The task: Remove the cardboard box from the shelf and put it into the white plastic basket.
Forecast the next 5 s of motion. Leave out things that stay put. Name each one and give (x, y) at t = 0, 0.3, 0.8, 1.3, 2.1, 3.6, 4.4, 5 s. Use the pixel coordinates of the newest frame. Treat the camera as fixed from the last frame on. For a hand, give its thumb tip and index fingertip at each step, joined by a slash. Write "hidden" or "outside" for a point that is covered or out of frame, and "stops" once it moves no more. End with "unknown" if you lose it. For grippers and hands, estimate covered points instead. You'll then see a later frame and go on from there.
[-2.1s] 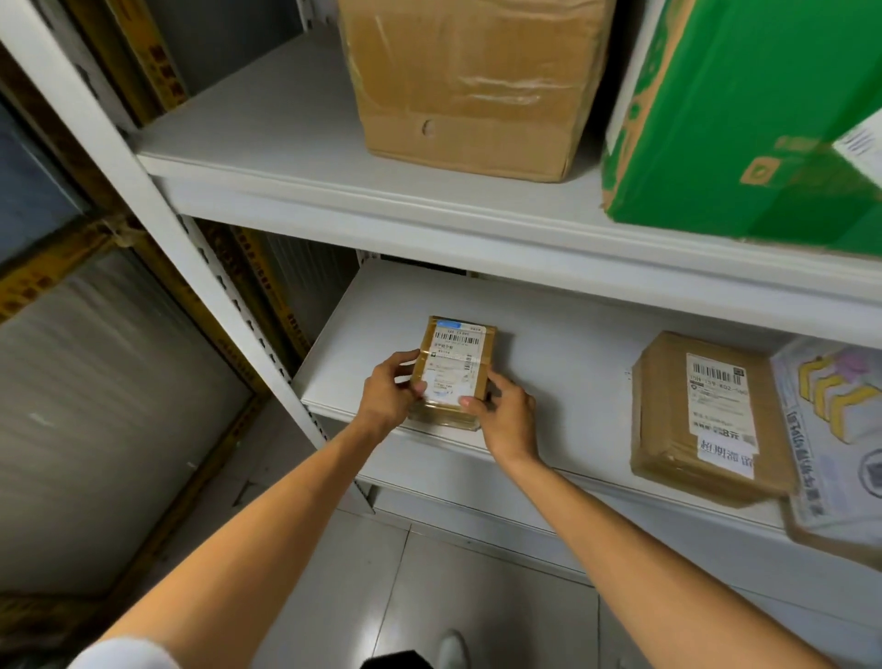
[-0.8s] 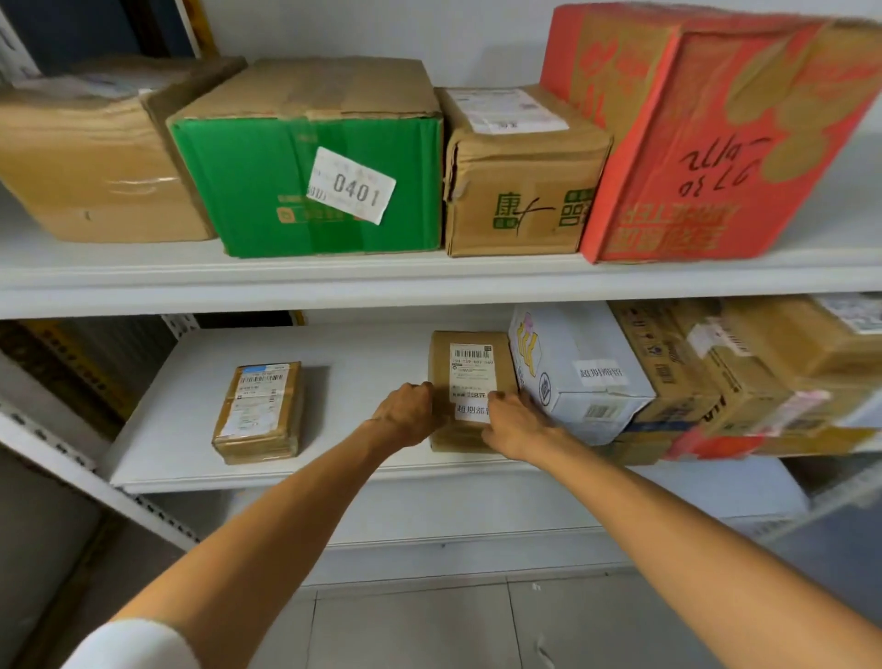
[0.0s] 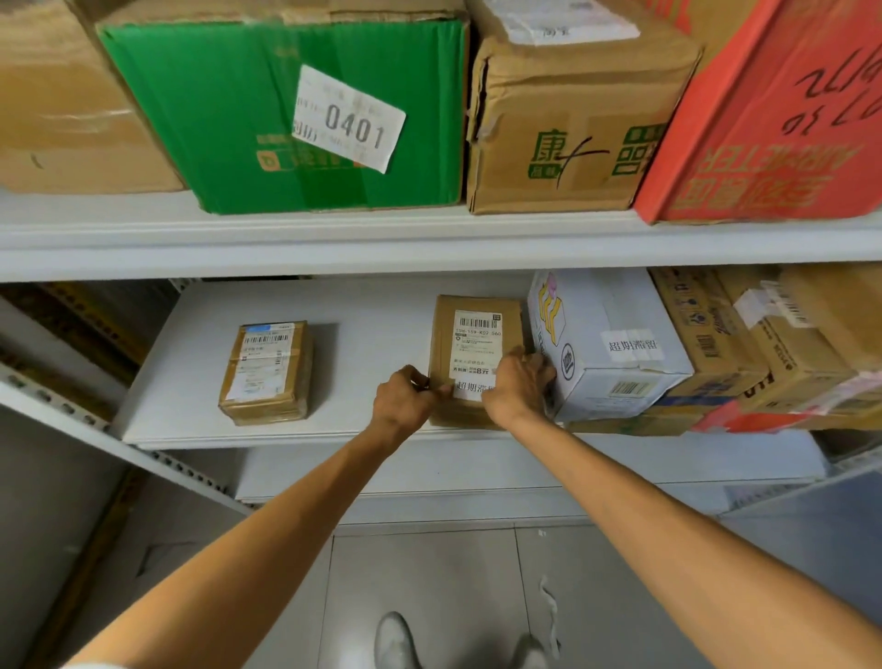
brown cardboard box with shipping label: (477, 357) (462, 373) (457, 386) (458, 385) (518, 501) hidden hidden hidden
left hand: (450, 384)/(428, 384) (439, 394)/(412, 366) (427, 424)/(412, 371) (430, 425)/(415, 357) (471, 548)/(479, 446) unknown
right hand: (494, 395)/(527, 348) (478, 400)/(503, 374) (473, 417)/(488, 386) (475, 427)/(507, 361) (517, 549)/(568, 470) unknown

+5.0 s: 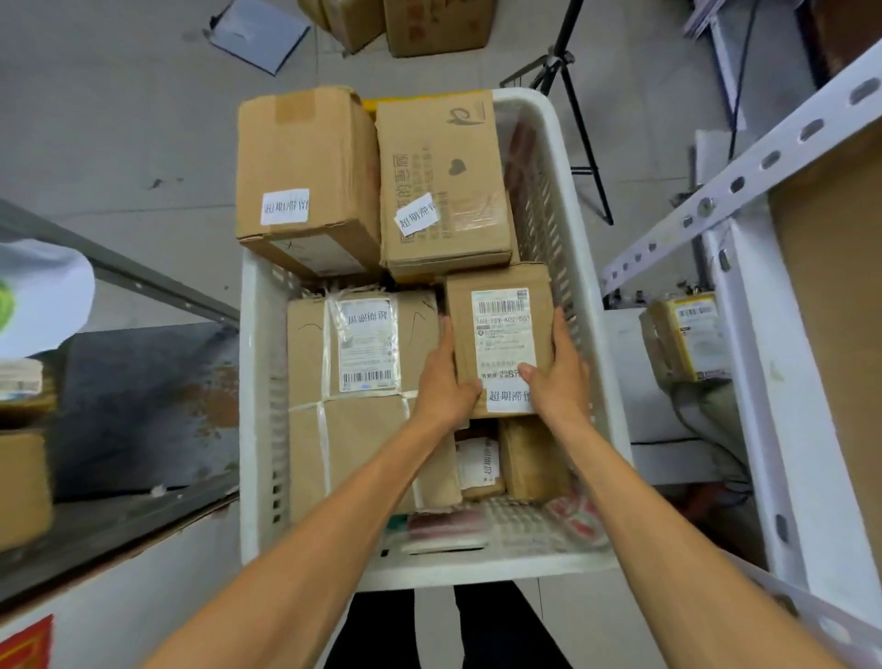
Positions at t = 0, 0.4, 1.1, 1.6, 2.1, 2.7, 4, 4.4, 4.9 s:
brown cardboard box with shipping label: (502, 341) (511, 340) (518, 340) (518, 348) (522, 379) stops
left hand: (481, 384)/(447, 313) (501, 379)/(473, 311) (496, 384)/(479, 312) (491, 393)/(488, 356) (365, 452)/(367, 403) outside unknown
right hand: (522, 366)/(560, 308) (531, 374)/(543, 331) (526, 396)/(535, 343) (527, 398)/(527, 351) (486, 483)/(493, 422) outside unknown

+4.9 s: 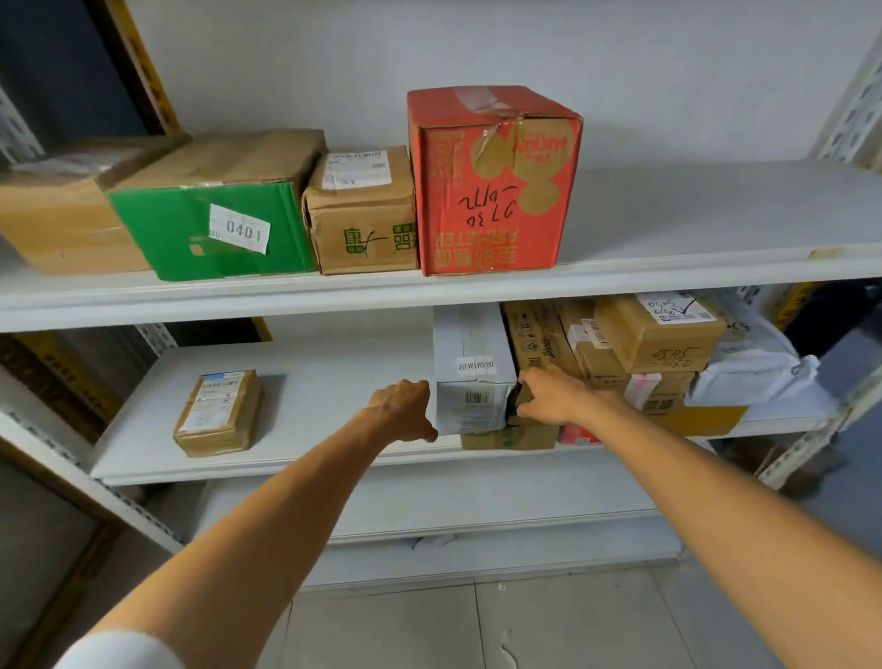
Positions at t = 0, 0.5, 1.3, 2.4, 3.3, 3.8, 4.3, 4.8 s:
white cardboard box: (473, 364) (467, 371) (451, 418) outside hidden hidden hidden hidden
left hand: (436, 432)/(423, 392) (450, 403)/(432, 402) (443, 465)/(412, 413) outside/(695, 597) unknown
right hand: (517, 410)/(518, 393) (486, 383)/(504, 390) (476, 482)/(479, 411) outside unknown

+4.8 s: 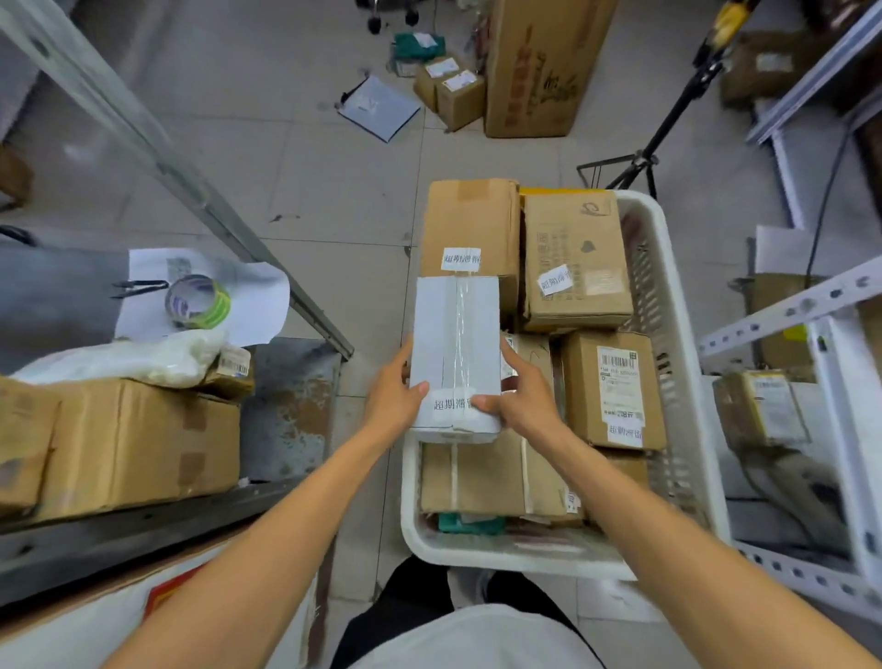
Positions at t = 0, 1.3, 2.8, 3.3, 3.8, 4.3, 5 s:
left hand: (423, 382)/(420, 334) (314, 629)/(263, 586) unknown
right hand: (475, 402)/(489, 337) (386, 583)/(336, 514) unknown

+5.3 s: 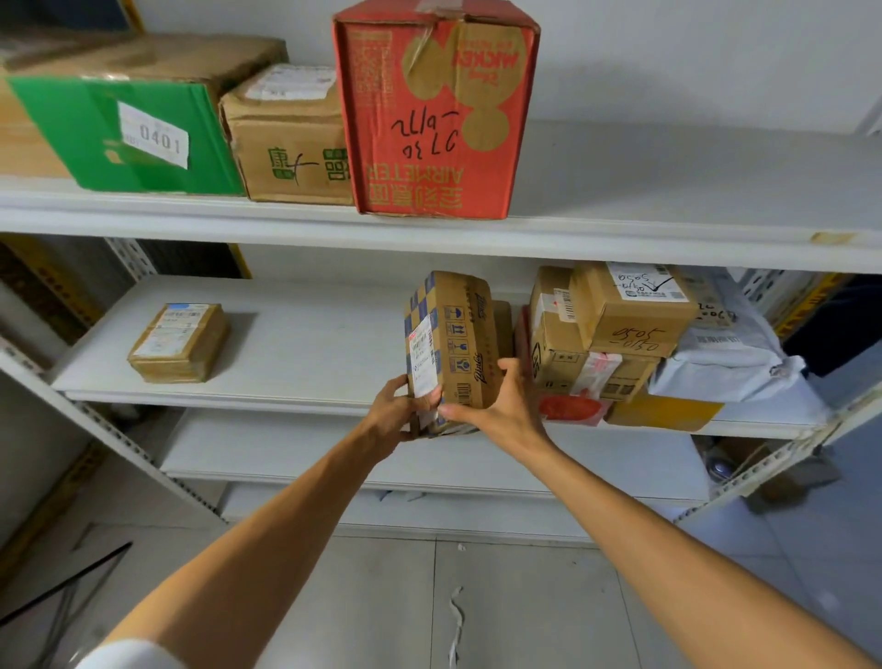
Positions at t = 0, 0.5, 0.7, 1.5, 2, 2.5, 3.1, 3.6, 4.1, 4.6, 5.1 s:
blue checkered cardboard box: (451, 349) (430, 419) (444, 461) outside hidden hidden hidden hidden hidden hidden hidden
left hand: (436, 403)/(418, 381) (409, 467)/(389, 417) (418, 504)/(403, 439) outside unknown
right hand: (439, 409)/(491, 365) (449, 500)/(473, 409) (451, 531)/(488, 456) outside unknown

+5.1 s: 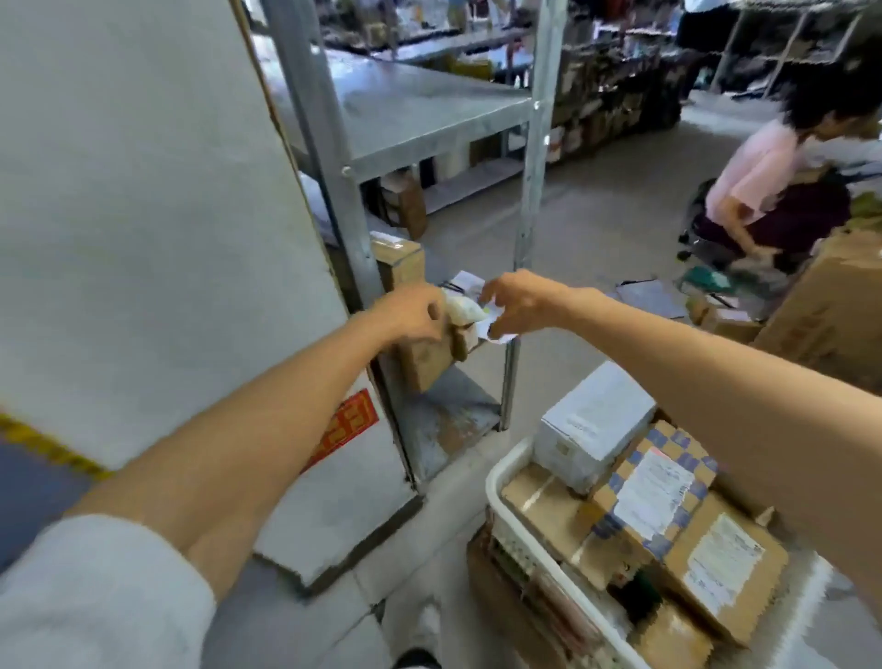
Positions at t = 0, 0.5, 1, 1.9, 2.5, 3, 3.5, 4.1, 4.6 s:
left hand: (439, 337)/(434, 321) (144, 538)/(121, 510) outside unknown
right hand: (488, 338)/(483, 303) (196, 512)/(165, 452) outside unknown

